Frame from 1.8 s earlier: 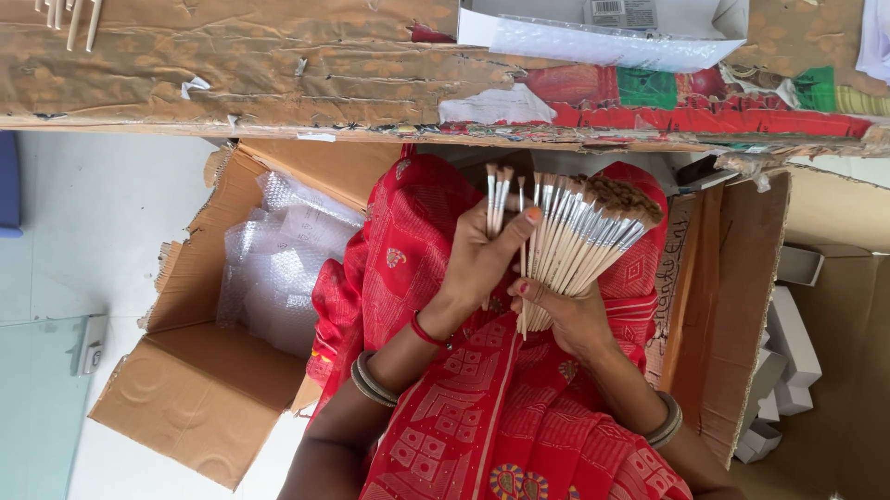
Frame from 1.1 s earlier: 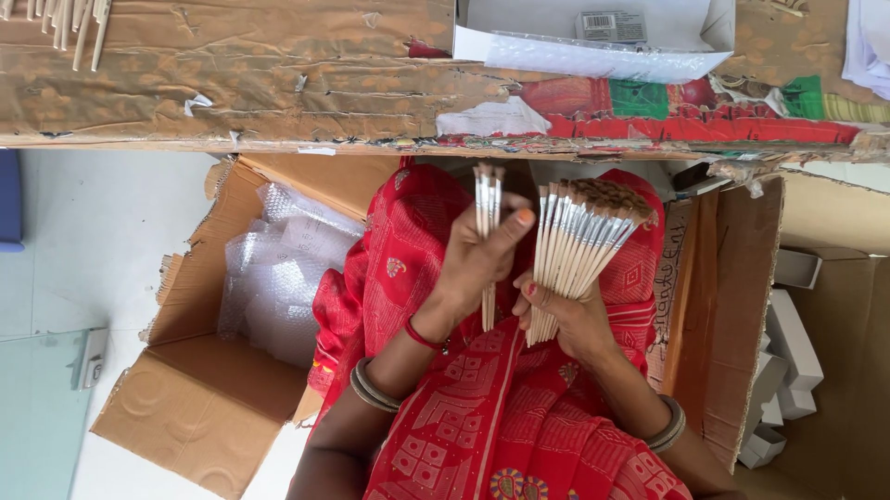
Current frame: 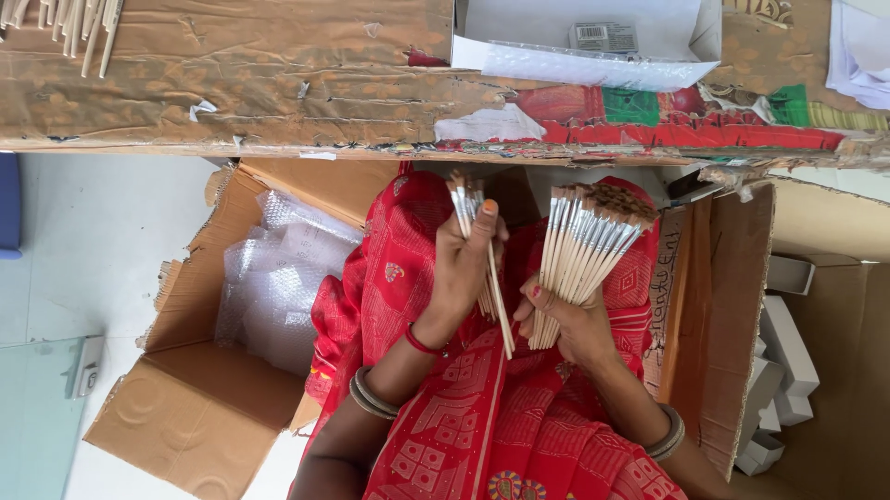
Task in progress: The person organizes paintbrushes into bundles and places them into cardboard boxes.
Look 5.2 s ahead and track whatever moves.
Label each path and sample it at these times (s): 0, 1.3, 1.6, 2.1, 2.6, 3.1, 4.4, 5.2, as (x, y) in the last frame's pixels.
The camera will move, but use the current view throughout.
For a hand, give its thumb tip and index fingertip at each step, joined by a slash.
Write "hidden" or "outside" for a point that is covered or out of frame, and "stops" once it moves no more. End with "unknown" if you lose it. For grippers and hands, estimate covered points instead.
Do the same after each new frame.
bundle of wooden paintbrushes: (476, 247) (473, 244) (489, 244) (483, 246) (478, 245) (485, 249) (505, 253) (502, 257)
left hand: (500, 211)/(504, 228) (501, 207)/(500, 221) (521, 219)/(509, 219) (513, 218)/(502, 211) (512, 216)/(505, 208) (522, 220)/(512, 208) (542, 235)/(538, 214) (536, 233)/(530, 225)
right hand: (534, 287)/(530, 277) (534, 286)/(527, 276) (534, 286)/(528, 270) (537, 287)/(530, 275) (537, 282)/(528, 268) (539, 281)/(534, 266) (537, 297)/(523, 294) (546, 288)/(533, 276)

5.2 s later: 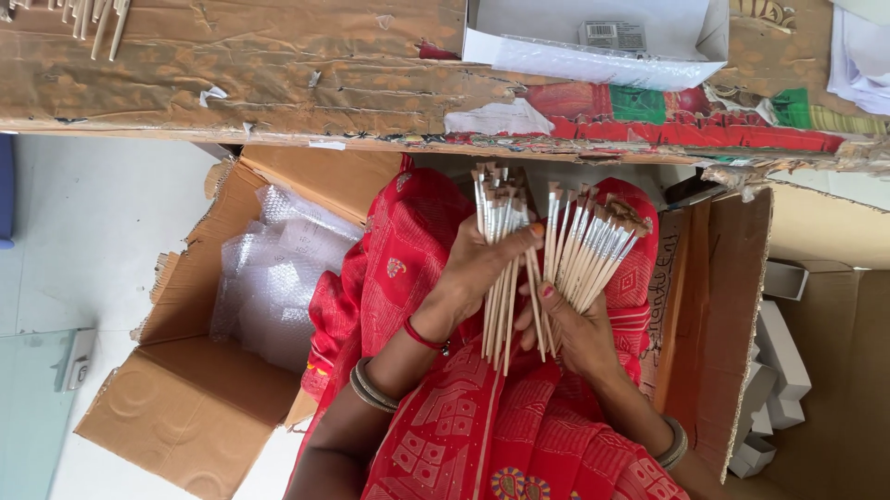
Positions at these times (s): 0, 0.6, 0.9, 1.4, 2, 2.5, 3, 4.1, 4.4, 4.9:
bundle of wooden paintbrushes: (502, 256) (507, 251) (485, 248) (480, 273) (478, 243) (480, 250) (479, 252) (171, 8) outside outside
fanned bundle of wooden paintbrushes: (583, 260) (580, 265) (584, 266) (573, 298) (562, 259) (567, 264) (575, 271) outside outside outside
small blue staple box: (613, 36) (613, 36) (613, 36) (613, 36) (613, 36) (613, 36) (613, 36) (613, 36) (613, 36) (633, 19)
left hand: (537, 232)/(531, 224) (545, 231)/(538, 203) (521, 222)/(518, 212) (515, 267)/(507, 244) (519, 239)/(510, 220) (517, 236)/(509, 223) (518, 244)/(511, 228) outside outside (621, 22)/outside
right hand: (546, 286)/(532, 275) (544, 289)/(527, 282) (548, 291)/(530, 293) (541, 315)/(533, 306) (535, 294)/(515, 293) (540, 286)/(523, 288) (542, 289)/(525, 305) outside (600, 11)/outside outside

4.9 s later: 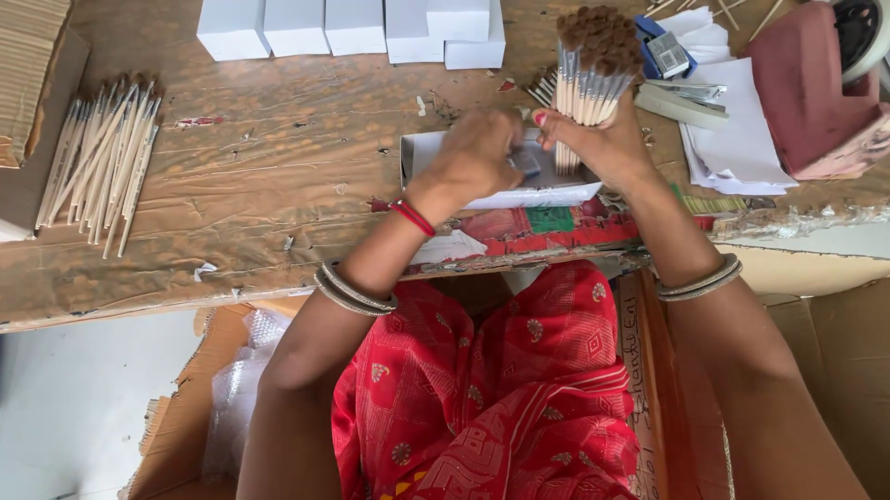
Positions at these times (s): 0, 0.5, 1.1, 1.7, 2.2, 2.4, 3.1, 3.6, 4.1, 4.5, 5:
bundle of wooden paintbrushes: (587, 86) (496, 176) stops
fanned bundle of wooden paintbrushes: (545, 92) (545, 92) (545, 92) (424, 233) (238, 450) hidden (309, 228) (370, 378) (416, 467) (514, 425) (510, 463)
loose bunch of wooden paintbrushes: (102, 157) (102, 157) (102, 157) (102, 157) (107, 173) (149, 127) (2, 224) (348, 355) hidden hidden hidden
small blue staple box: (523, 164) (412, 138) (775, 166) stops
left hand: (511, 172)/(508, 145) (411, 157)/(383, 99) (490, 155)/(488, 118) (187, 135)/(110, 119) (184, 122)/(121, 115) (183, 125)/(159, 112) (158, 170)/(150, 186) (441, 350)/(435, 334) (496, 384)/(481, 387) (560, 444)/(555, 429) (527, 383)/(532, 353)
right hand: (548, 113)/(557, 102) (474, 163)/(465, 113) (616, 120)/(627, 110) unknown

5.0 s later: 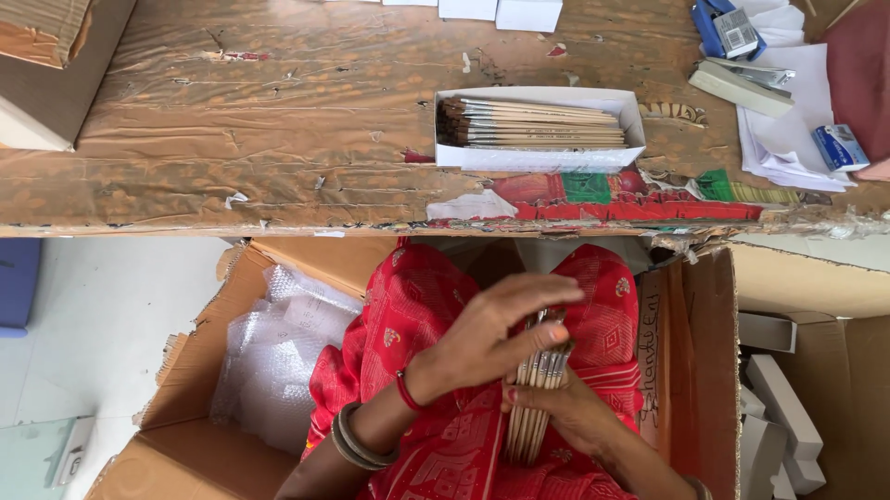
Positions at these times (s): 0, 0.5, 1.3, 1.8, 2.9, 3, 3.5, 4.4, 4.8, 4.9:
fanned bundle of wooden paintbrushes: (537, 382) (538, 393) (551, 348) (558, 322) (541, 311) (543, 311) (534, 366) (613, 294) (619, 301) (623, 300)
single wooden paintbrush: hidden hidden hidden hidden (497, 301) (501, 300) (541, 181) hidden hidden hidden
single wooden paintbrush: hidden hidden hidden hidden hidden hidden hidden (570, 280) (542, 71) (552, 91)
left hand: (555, 326)/(563, 300) (563, 355)/(569, 335) (570, 373)/(583, 336) (484, 297)/(503, 288) (508, 293)/(515, 288) (497, 282)/(504, 278) (644, 201)/(663, 200) (571, 228)/(574, 225) (483, 34)/(483, 51) (503, 61)/(496, 71)
right hand: (516, 393)/(515, 374) (556, 347)/(551, 333) (531, 356)/(552, 342) (535, 354)/(529, 343) (515, 347)/(507, 331) (516, 343)/(507, 327) (529, 389)/(522, 376) (567, 334)/(561, 314) (576, 335)/(567, 315) (580, 333)/(571, 313)

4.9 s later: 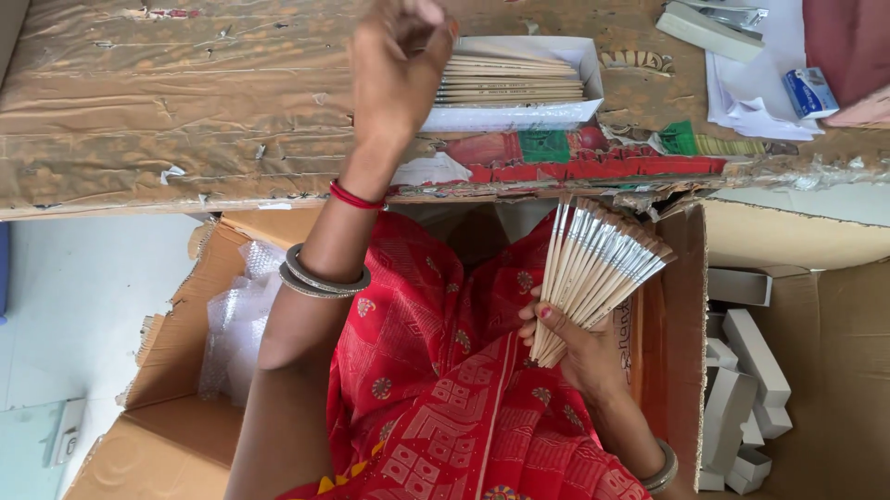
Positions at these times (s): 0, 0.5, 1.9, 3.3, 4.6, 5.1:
fanned bundle of wooden paintbrushes: (588, 274) (537, 292) (498, 342) (509, 323) (524, 302) (518, 294)
small bundle of wooden paintbrushes: hidden hidden hidden hidden (471, 302) (451, 293)
left hand: (446, 18)/(439, 30) (496, 265)/(496, 242) (502, 326)/(512, 307) (503, 148)/(499, 149) (473, 286)/(478, 282) (440, 263)/(453, 277)
right hand: (545, 309)/(537, 289) (510, 326)/(502, 309) (493, 365)/(467, 365) (489, 356)/(476, 334) (485, 336)/(486, 320) (481, 323)/(481, 311)

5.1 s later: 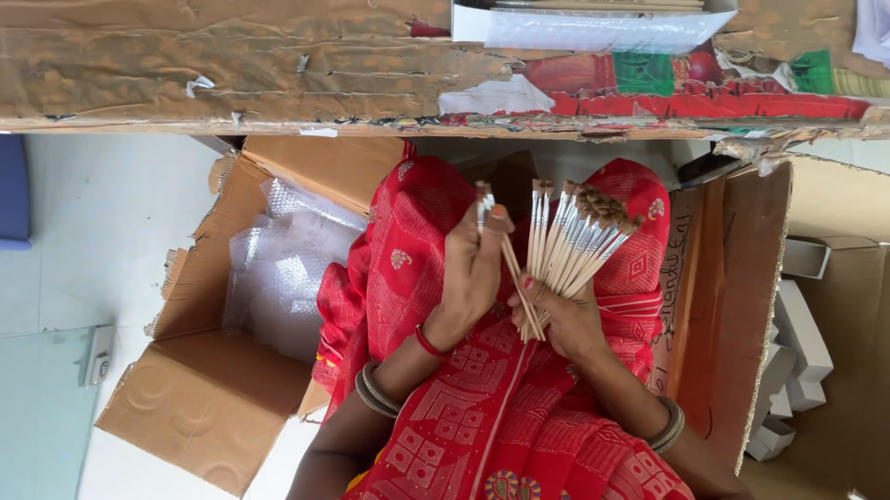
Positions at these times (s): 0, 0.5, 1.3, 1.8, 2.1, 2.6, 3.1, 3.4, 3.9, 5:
fanned bundle of wooden paintbrushes: (570, 253) (575, 250) (582, 241) (568, 236) (577, 228) (572, 236) (571, 246) (575, 247) (555, 249) (577, 245)
small bundle of wooden paintbrushes: (501, 247) (488, 240) (501, 231) (479, 214) (480, 216) (471, 224) (464, 232) (472, 229) (477, 228) (480, 238)
left hand: (493, 213)/(503, 229) (486, 192)/(498, 216) (518, 205)/(520, 225) (528, 193)/(529, 195) (491, 180)/(501, 194) (480, 188)/(500, 199) (485, 194)/(492, 208) (488, 198)/(496, 213) (519, 209)/(521, 213) (514, 207)/(515, 217)
right hand: (526, 280)/(526, 268) (533, 276)/(526, 273) (541, 266)/(527, 263) (527, 266)/(519, 257) (540, 258)/(522, 261) (536, 262)/(522, 266) (537, 271)/(513, 280) (535, 269)/(516, 279) (519, 273)/(505, 273) (543, 292)/(520, 293)

